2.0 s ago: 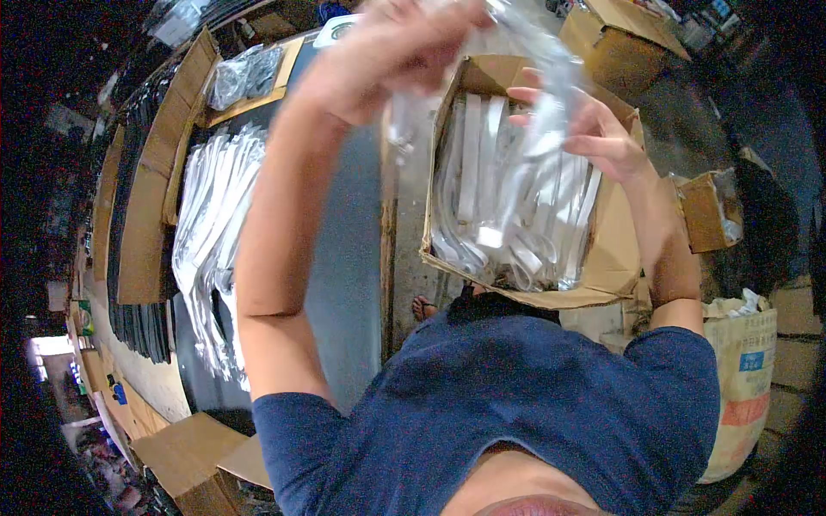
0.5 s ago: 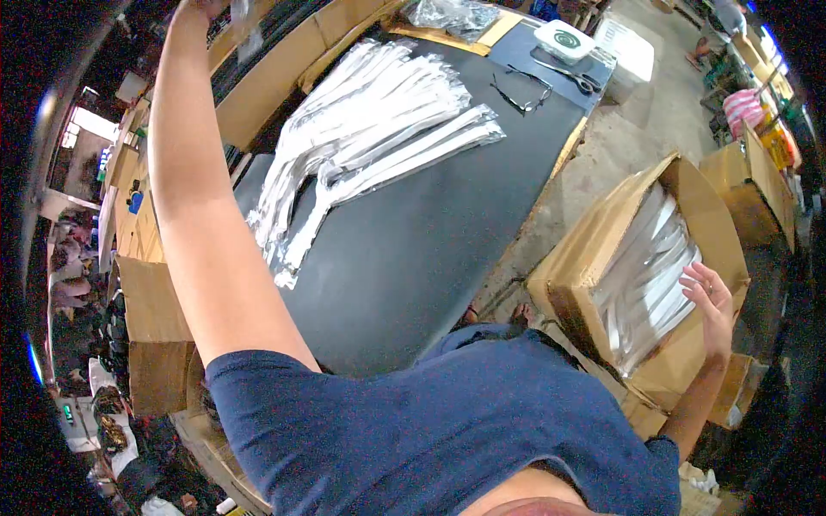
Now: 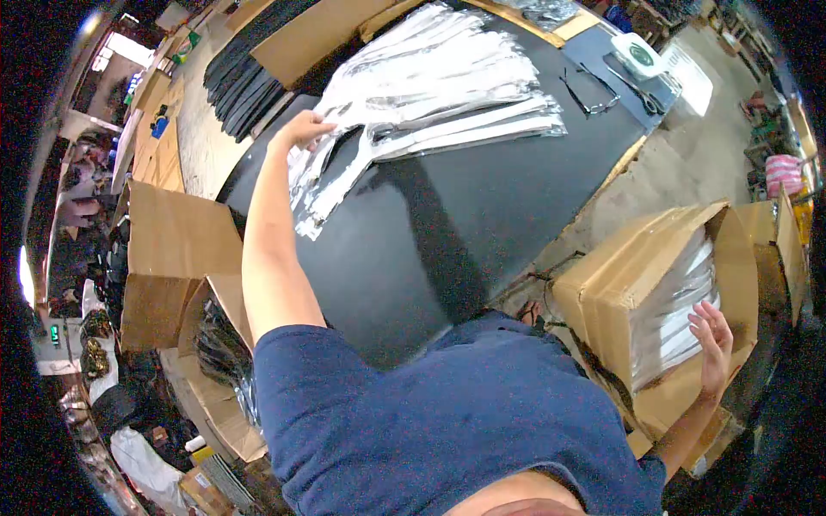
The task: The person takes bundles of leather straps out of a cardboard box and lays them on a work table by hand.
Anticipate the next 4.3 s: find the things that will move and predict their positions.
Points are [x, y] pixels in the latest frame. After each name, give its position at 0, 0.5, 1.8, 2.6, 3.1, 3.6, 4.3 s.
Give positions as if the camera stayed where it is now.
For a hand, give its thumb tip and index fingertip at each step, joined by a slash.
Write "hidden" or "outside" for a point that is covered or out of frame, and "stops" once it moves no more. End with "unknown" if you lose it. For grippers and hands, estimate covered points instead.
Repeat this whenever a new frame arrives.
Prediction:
bundle of white straps in clear plastic: [394, 80] [472, 71] hidden hidden hidden hidden hidden
bundle of white straps in clear plastic: hidden hidden [665, 289] [668, 284] [707, 282] [709, 312] [701, 330]
left hand: [335, 125]/[327, 134] [441, 100]/[437, 95] [701, 266]/[702, 221] [701, 265]/[678, 247] [694, 339]/[699, 304] [683, 380]/[706, 343] [727, 290]/[698, 279]
right hand: [704, 323]/[705, 303] [735, 343]/[741, 329] [712, 279]/[704, 279] [713, 275]/[698, 268] [737, 305]/[718, 291] [720, 342]/[712, 327] [721, 346]/[713, 326]

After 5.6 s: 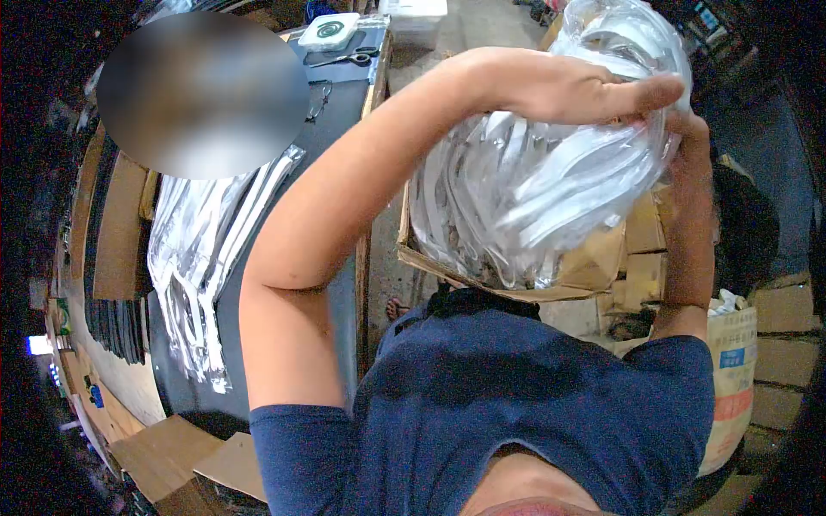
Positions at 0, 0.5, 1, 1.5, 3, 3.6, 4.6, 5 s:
bundle of white straps in clear plastic: [613, 135] [560, 78] [536, 78] [558, 38] [133, 135] [183, 240] hidden hidden
left hand: [669, 97]/[625, 121] [423, 30]/[567, 59] outside unknown
right hand: [672, 119]/[640, 93] [617, 108]/[568, 44] [601, 159]/[572, 99] [584, 89]/[555, 21] [611, 143]/[612, 132] [618, 141]/[625, 129] [491, 149]/[488, 151] [483, 157]/[473, 158]

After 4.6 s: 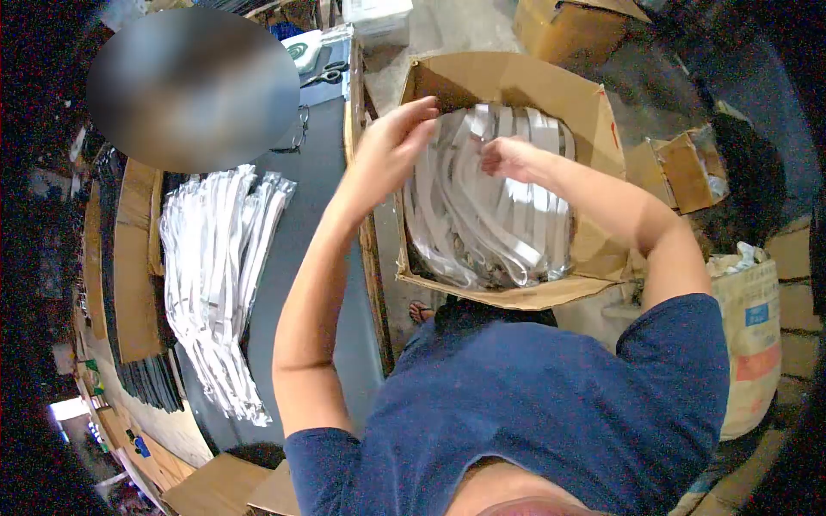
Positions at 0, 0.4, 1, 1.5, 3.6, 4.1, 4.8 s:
bundle of white straps in clear plastic: [454, 193] [460, 183] [457, 187] [487, 154] hidden hidden [172, 279]
left hand: [432, 125]/[431, 105] [468, 113]/[445, 123] [456, 107]/[433, 122] [467, 97]/[453, 122] unknown
right hand: [478, 148]/[476, 150] [472, 156]/[462, 159] [468, 142]/[455, 149] [510, 99]/[488, 105] unknown

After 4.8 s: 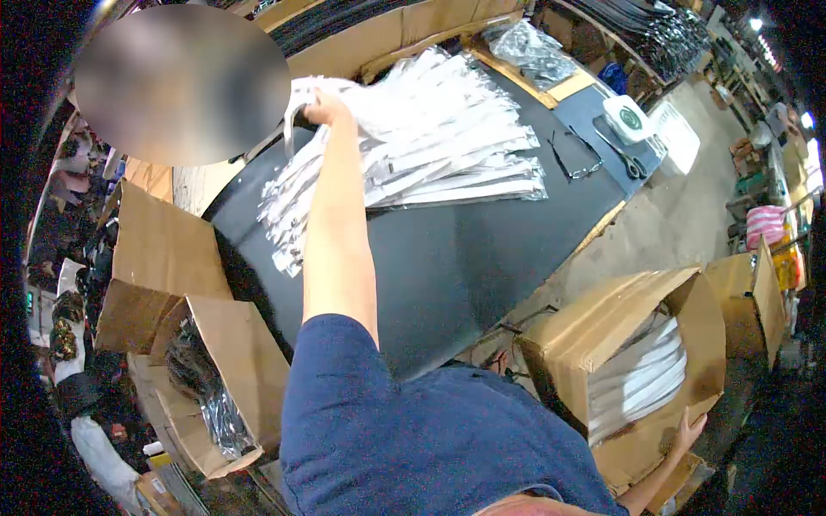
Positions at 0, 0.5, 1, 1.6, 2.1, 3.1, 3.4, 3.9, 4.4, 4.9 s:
bundle of white straps in clear plastic: [387, 103] [367, 118] [387, 142] hidden hidden hidden hidden hidden hidden hidden
bundle of white straps in clear plastic: hidden hidden hidden [640, 388] [640, 388] [644, 382] [658, 397] [659, 419] [686, 415] [672, 409]
left hand: [310, 82]/[309, 89] [288, 132]/[287, 142] [325, 183]/[309, 177] [708, 344]/[708, 327] [666, 330]/[654, 323] [679, 344]/[663, 353] [673, 393]/[660, 385] [629, 443]/[645, 417] [651, 468]/[674, 449] [642, 473]/[661, 440]
right hand: [688, 409]/[704, 409] [688, 411]/[703, 408] [685, 405]/[700, 404] [697, 409]/[721, 410] [697, 378]/[693, 373] [690, 371]/[680, 363] [687, 398]/[678, 388] [674, 437]/[665, 419] [679, 456]/[694, 432] [671, 448]/[685, 423]

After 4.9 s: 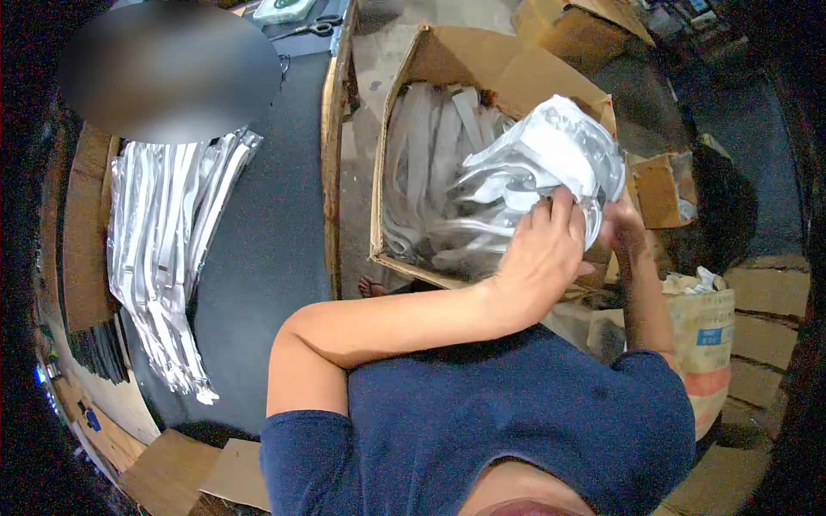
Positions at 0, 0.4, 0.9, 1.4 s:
bundle of white straps in clear plastic: [549, 168] [557, 187] [551, 207] [554, 205]
left hand: [585, 266]/[565, 216] [519, 188]/[537, 208] [451, 177]/[471, 220] [508, 139]/[532, 163]
right hand: [596, 204]/[591, 162] [592, 215]/[589, 167] [595, 231]/[591, 176] [580, 255]/[585, 188]

